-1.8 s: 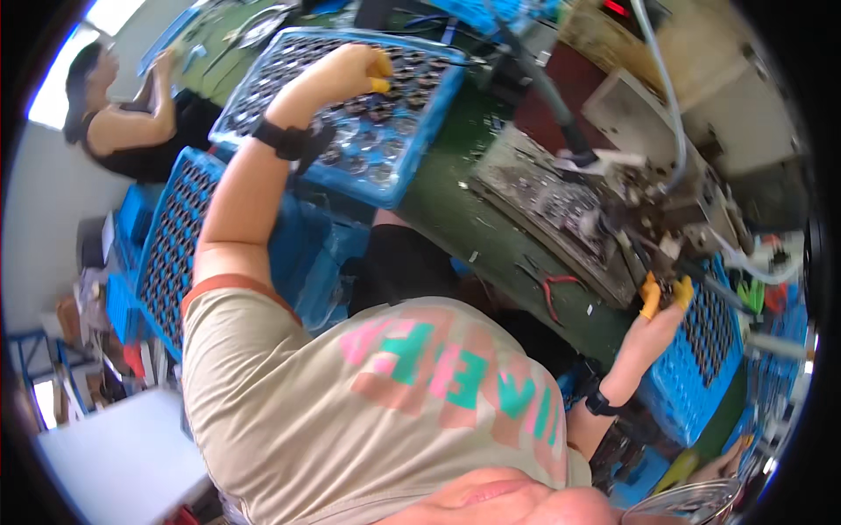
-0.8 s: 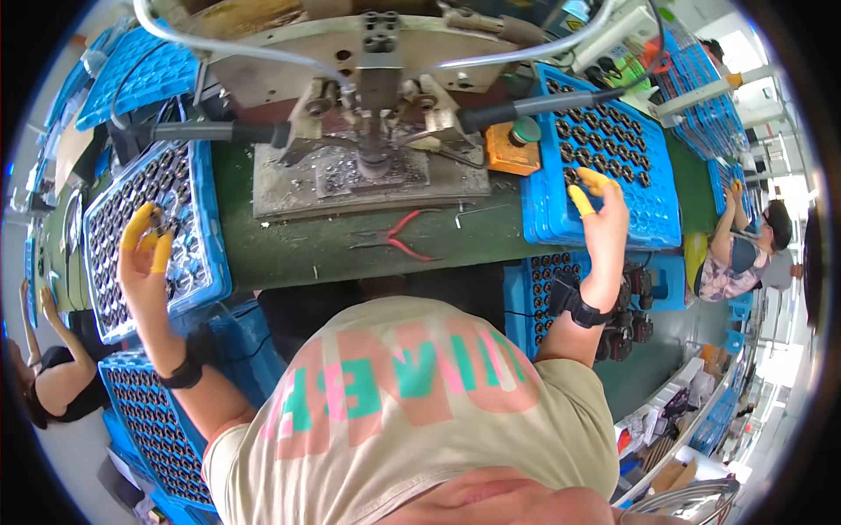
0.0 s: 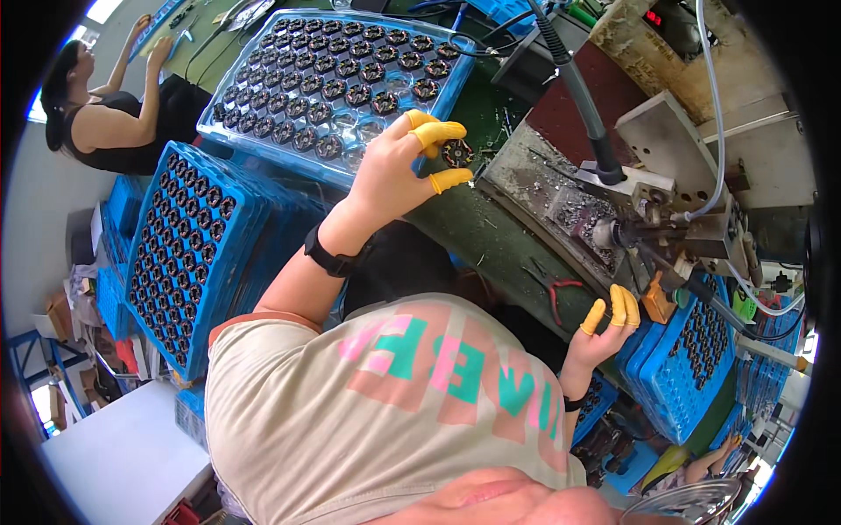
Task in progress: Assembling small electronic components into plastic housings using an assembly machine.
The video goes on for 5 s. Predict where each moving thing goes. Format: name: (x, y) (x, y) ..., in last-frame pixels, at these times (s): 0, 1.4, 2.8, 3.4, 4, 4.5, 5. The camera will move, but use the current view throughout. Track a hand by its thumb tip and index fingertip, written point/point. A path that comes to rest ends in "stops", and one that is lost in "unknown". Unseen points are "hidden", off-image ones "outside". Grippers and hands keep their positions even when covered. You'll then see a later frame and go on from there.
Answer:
round black plastic housing: (456, 154) (466, 157) (611, 231) (626, 233) stops
round black plastic housing: (622, 232) (625, 232) (663, 309) (668, 298) (612, 322) (618, 343) (620, 330)
left hand: (464, 174)/(464, 132) (453, 173)/(453, 133) (594, 233)/(605, 198) (565, 229)/(584, 183) (564, 292)/(586, 266) (596, 317)/(618, 280) (594, 314)/(620, 288)
right hand: (602, 300)/(615, 289) (598, 243)/(635, 234) (633, 300)/(662, 302) (645, 283)/(672, 291) (583, 334)/(626, 317) (578, 339)/(629, 327) (545, 399)/(572, 399)

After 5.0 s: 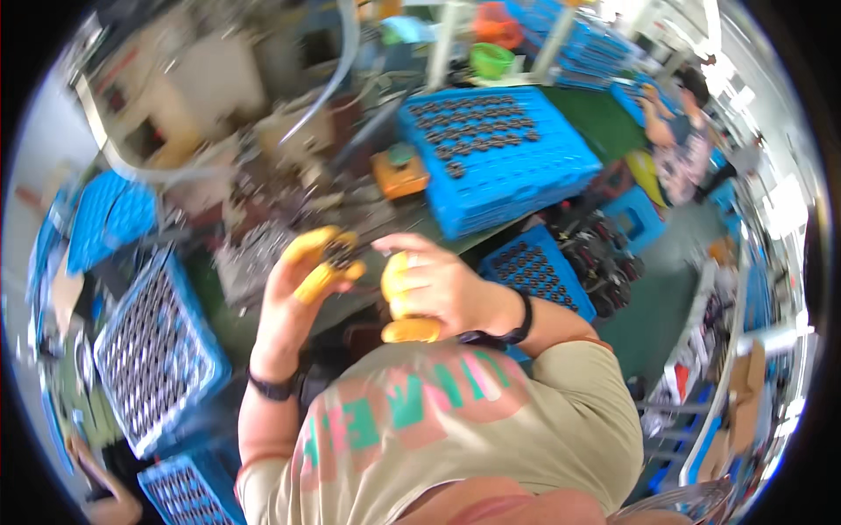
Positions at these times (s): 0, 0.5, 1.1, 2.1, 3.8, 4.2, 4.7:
round black plastic housing: (339, 253) (340, 257) (343, 259) (337, 263) (330, 266) (328, 268) (328, 276)
left hand: (328, 271)/(331, 234) (334, 274)/(333, 235) (340, 276)/(334, 238) (331, 276)/(336, 240) (335, 285)/(319, 243) (334, 290)/(315, 248) (328, 298)/(320, 250)
right hand: (386, 340)/(406, 312) (378, 360)/(400, 320) (367, 347)/(389, 311) (368, 359)/(390, 319) (357, 362)/(373, 319) (351, 370)/(363, 324) (373, 363)/(389, 316)

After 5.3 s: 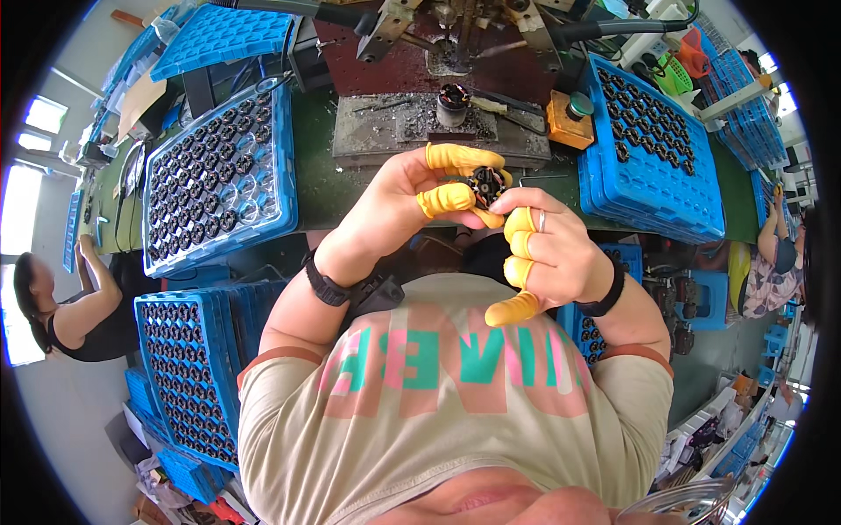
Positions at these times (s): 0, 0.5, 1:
round black plastic housing: (485, 185) (496, 201) (498, 204)
left hand: (473, 193)/(490, 162) (484, 199)/(507, 177) (485, 197)/(506, 189)
right hand: (485, 311)/(520, 268) (494, 331)/(530, 283) (483, 337)/(520, 322)

